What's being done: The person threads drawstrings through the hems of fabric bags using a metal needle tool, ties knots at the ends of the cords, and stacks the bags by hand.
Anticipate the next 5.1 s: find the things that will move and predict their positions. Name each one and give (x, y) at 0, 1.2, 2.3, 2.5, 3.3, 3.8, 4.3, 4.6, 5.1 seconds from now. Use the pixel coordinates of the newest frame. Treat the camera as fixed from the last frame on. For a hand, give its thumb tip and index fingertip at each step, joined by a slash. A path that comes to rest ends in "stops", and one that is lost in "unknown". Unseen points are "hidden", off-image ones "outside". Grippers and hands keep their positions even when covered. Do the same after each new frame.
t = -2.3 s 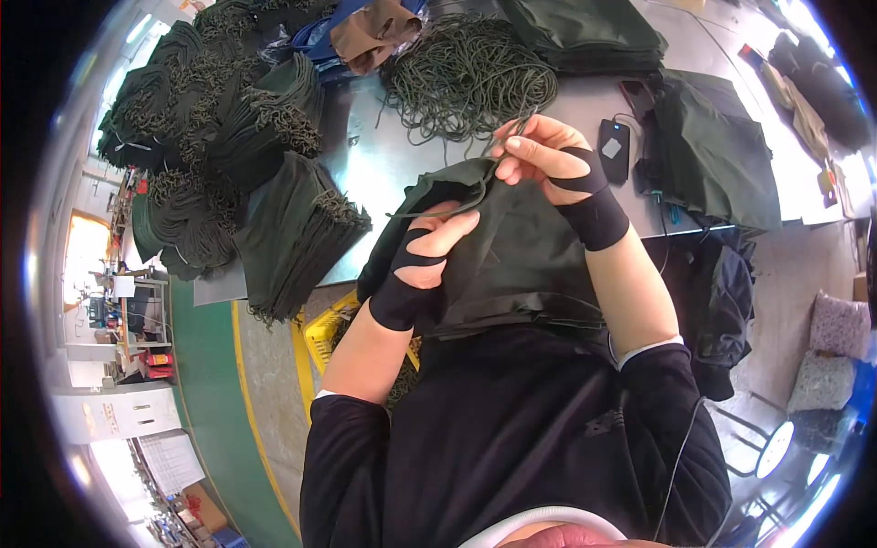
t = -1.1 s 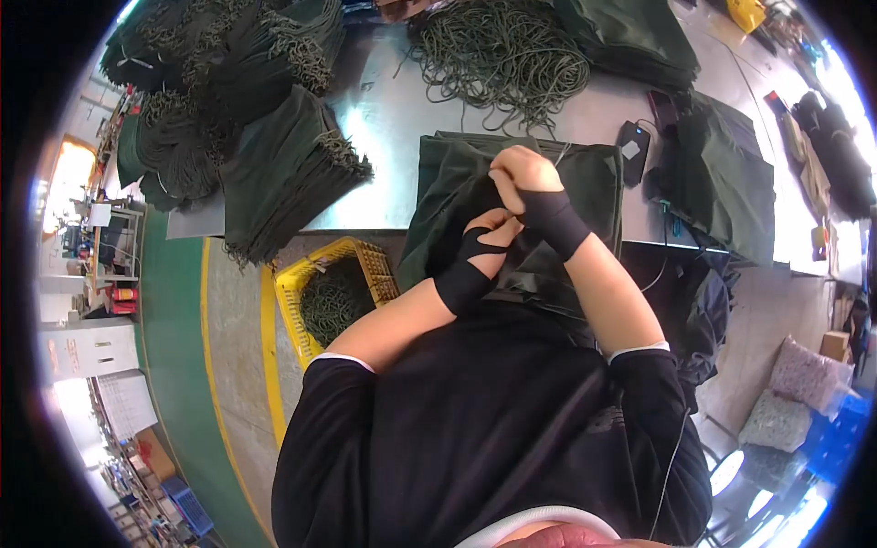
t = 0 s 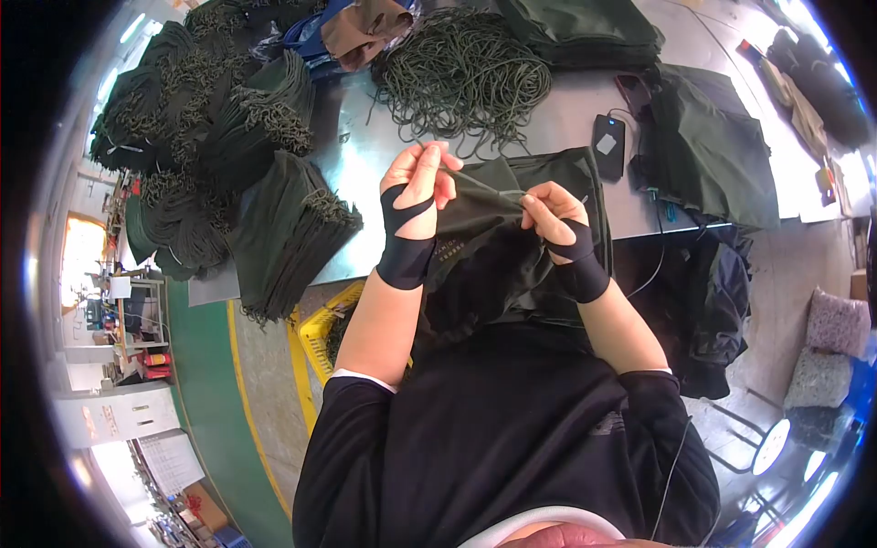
dark green fabric bag: (480, 253) (491, 254) (473, 219) (477, 206) (469, 213) (465, 218) stops
green drawstring cord: (486, 188) (539, 186) (548, 230) (553, 219) (526, 254) (537, 265) (543, 245) (540, 256) (534, 256)
metal threading needle: (578, 205) (587, 231) stops
left hand: (435, 149)/(448, 148) (534, 178)/(546, 186) (544, 238)/(551, 224) (532, 245)/(537, 234) (518, 255)/(526, 250) (527, 266)/(542, 259) (528, 259)/(527, 256) (529, 270)/(533, 271) (525, 259)/(528, 254)
right hand: (528, 198)/(524, 201) (565, 196)/(560, 169) (588, 276)/(582, 283) (552, 295)/(552, 295) (537, 247)/(531, 255) (542, 259)/(539, 266) (542, 262)/(544, 253) (539, 268)/(537, 268) (543, 258)/(538, 260)

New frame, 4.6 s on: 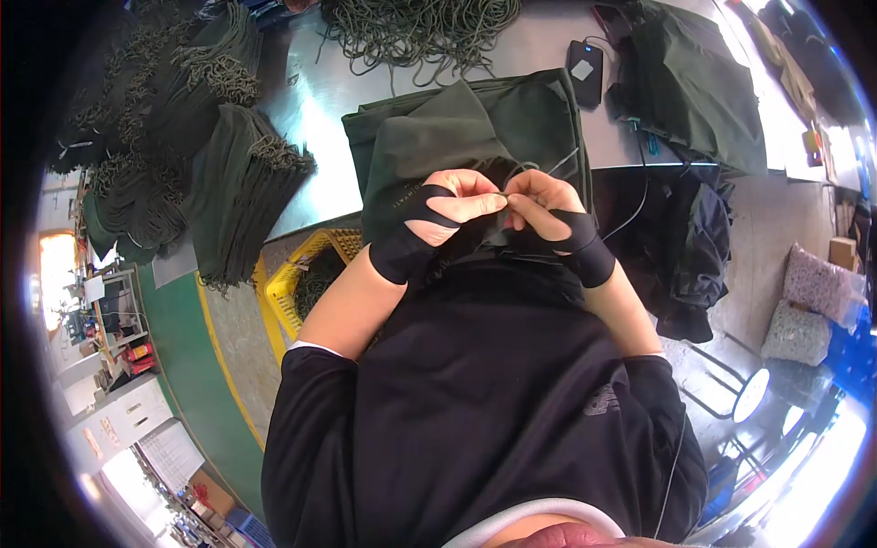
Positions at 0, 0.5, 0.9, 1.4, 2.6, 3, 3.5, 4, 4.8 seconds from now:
dark green fabric bag: (428, 148) (426, 149) (430, 145) (432, 138) (446, 176) (448, 180) (402, 86) (450, 130) outside
green drawstring cord: (510, 185) (503, 185) (504, 182) (517, 164) hidden hidden hidden (549, 10) (356, 26)
metal threading needle: (563, 160) (563, 160) (563, 160) (563, 160) (548, 202) (558, 194) hidden hidden outside
left hand: (499, 201)/(503, 202) (494, 189)/(497, 183) (494, 184)/(496, 184) (500, 188)/(496, 202) (530, 281)/(532, 273) (400, 250)/(381, 229) (279, 192)/(269, 147) (526, 54)/outside unknown
right hand: (510, 198)/(507, 198) (513, 187)/(508, 189) (512, 185)/(510, 185) (518, 192)/(515, 188) (540, 216)/(554, 192) (569, 188)/(559, 160) (589, 128)/(565, 87) (541, 45)/outside outside

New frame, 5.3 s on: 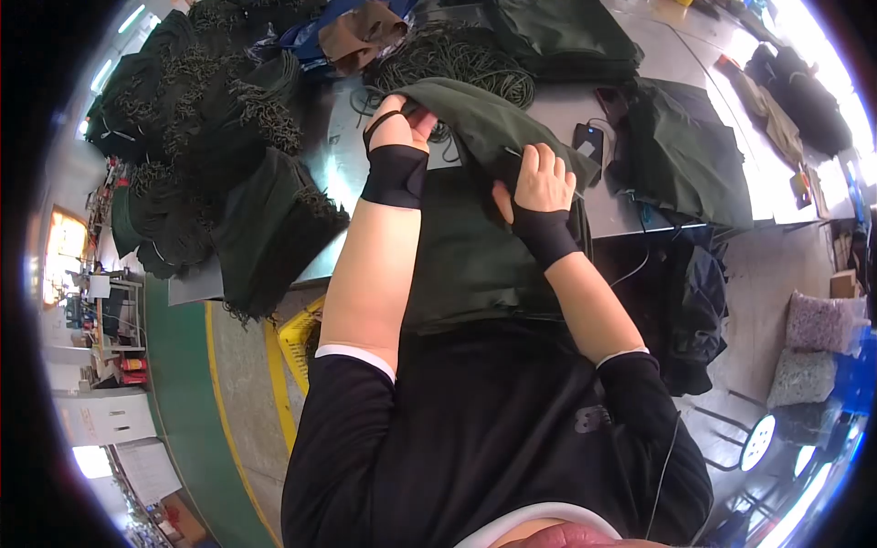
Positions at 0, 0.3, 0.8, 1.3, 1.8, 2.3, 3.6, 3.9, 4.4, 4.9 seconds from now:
dark green fabric bag: (493, 126) (478, 105) (496, 201) (497, 210) (499, 206) (499, 212) (515, 189) (506, 199) stops
green drawstring cord: (364, 100) (303, 101) (387, 267) (396, 274) (384, 274) hidden hidden hidden hidden hidden
metal threading needle: (518, 153) (602, 88) (635, 289) (618, 266) (621, 275) (647, 290) (567, 161) (574, 167) (555, 210) (547, 207)
green drawstring cord: hidden hidden hidden hidden hidden hidden (471, 130) (493, 98) (465, 209) (463, 209)
left hand: (393, 84)/(399, 81) (358, 95)/(358, 94) (400, 275)/(399, 250) (387, 276)/(388, 269) (379, 281)/(365, 251) (395, 274)/(400, 245) (468, 137)/(467, 134) (473, 119)/(476, 113) (439, 312)/(438, 306) (482, 166)/(470, 166)
right hand: (505, 183)/(532, 152) (607, 123)/(610, 101) (574, 284)/(598, 248) (588, 258)/(593, 236) (595, 258)/(594, 231) (587, 282)/(601, 259) (575, 175)/(568, 163) (582, 181)/(574, 165) (567, 221)/(556, 205) (561, 219)/(550, 203)

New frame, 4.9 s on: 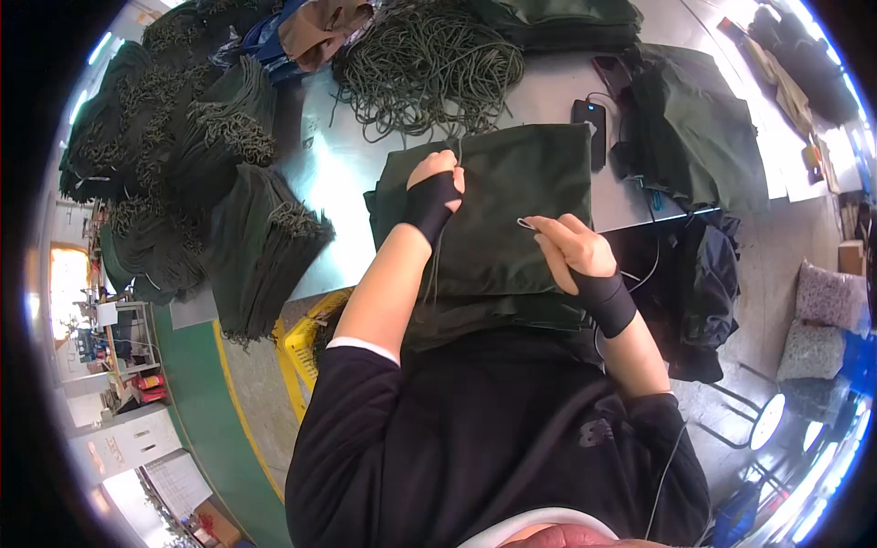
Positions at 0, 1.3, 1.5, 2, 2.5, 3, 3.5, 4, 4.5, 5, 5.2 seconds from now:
dark green fabric bag: (496, 205) (496, 205) (496, 205) (496, 205) (496, 205) (496, 205) (492, 213) (499, 211) (500, 231) stops
metal threading needle: (532, 226) (511, 203) (494, 230) (561, 301) (518, 227) (735, 277) (623, 254) (566, 266) (551, 290) (572, 295) (565, 298)
green drawstring cord: (444, 219) (455, 275) (466, 262) (487, 255) (484, 283) (609, 314) (590, 316) (606, 291) (597, 297) (542, 330) (532, 336)
left hand: (459, 170)/(447, 170) (474, 205)/(483, 202) (470, 238)/(479, 234) (484, 242)/(494, 235) (522, 282)/(517, 285) (436, 337)/(450, 337) (536, 267)/(538, 280) (542, 254)/(539, 257) (529, 259)/(531, 256) (524, 271)/(534, 288) (524, 276)/(534, 293)
right hand: (548, 237)/(534, 220) (544, 223)/(526, 199) (527, 249)/(507, 228) (515, 272)/(501, 257) (526, 248)/(509, 237) (749, 263)/(741, 248) (631, 271)/(623, 258) (542, 295)/(570, 274) (550, 301)/(556, 293) (573, 299)/(574, 292) (561, 304)/(562, 297)

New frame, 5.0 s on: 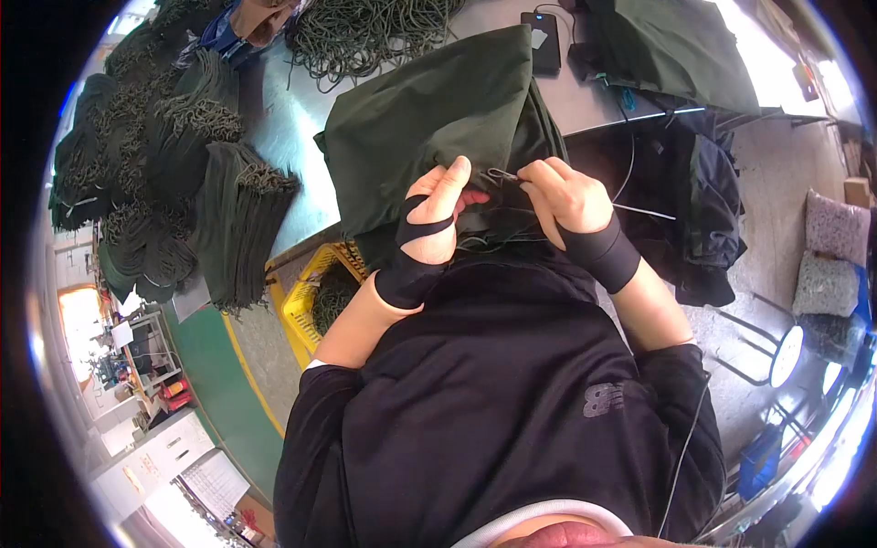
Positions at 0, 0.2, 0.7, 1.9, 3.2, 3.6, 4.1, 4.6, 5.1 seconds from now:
dark green fabric bag: (428, 130) (427, 127) (424, 136) (396, 171) (380, 188) (391, 184) (389, 182) (348, 89) (384, 151)
green drawstring cord: hidden hidden hidden hidden (316, 249) (321, 243) (302, 231) (302, 208) (301, 189)
metal threading needle: (528, 182) (521, 187) (609, 231) hidden hidden hidden (309, 163) (382, 175) (447, 188)
green drawstring cord: (500, 226) (490, 235) (511, 198) (467, 278) (426, 299) (430, 296) (412, 290) (437, 245) (463, 199)
left hand: (460, 157)/(477, 176) (462, 165)/(481, 185) (490, 180)/(495, 195) (454, 249)/(464, 232) (306, 243)/(336, 220) (311, 237)/(342, 211) (304, 185)/(355, 173) (319, 100)/(318, 74) (411, 246)/(420, 214)
right hand: (530, 188)/(528, 179) (518, 195)/(516, 186) (524, 194)/(517, 180) (480, 239)/(439, 225) (494, 244)/(460, 237) (484, 250)/(460, 239) (385, 187)/(363, 163) unknown

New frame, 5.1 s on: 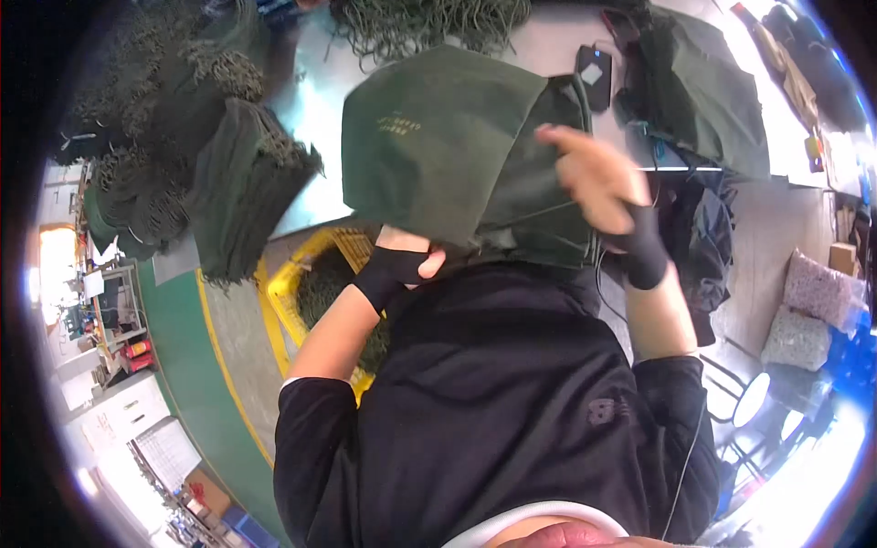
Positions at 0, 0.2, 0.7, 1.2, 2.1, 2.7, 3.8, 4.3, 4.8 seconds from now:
dark green fabric bag: (436, 144) (445, 149) (448, 156) (442, 170) (441, 184) (414, 179) (428, 166) (361, 143) (374, 153)
green drawstring cord: (338, 165) (337, 158) (339, 170) (329, 183) (326, 189) hidden hidden hidden hidden
metal threading needle: (498, 198) (515, 208) (521, 244) (529, 269) hidden hidden (354, 189) (363, 145) (438, 74)
green drawstring cord: (528, 216) (511, 246) (492, 257) (478, 263) (518, 275) hidden (372, 195) (366, 152) (426, 106)
left hand: (439, 248)/(454, 217) (487, 252)/(486, 224) (439, 214)/(459, 223) (432, 218)/(456, 233) (497, 248)/(499, 265) (455, 246)/(462, 227) (373, 199)/(394, 194) (395, 195)/(411, 176) (422, 221)/(401, 176)
right hand: (583, 173)/(565, 133) (534, 219)/(521, 202) (517, 243)/(508, 234) (506, 260)/(497, 251) (546, 265)/(534, 252) (473, 248)/(437, 225) (459, 251)/(440, 226) (350, 145)/(348, 144) (447, 42)/(437, 61)

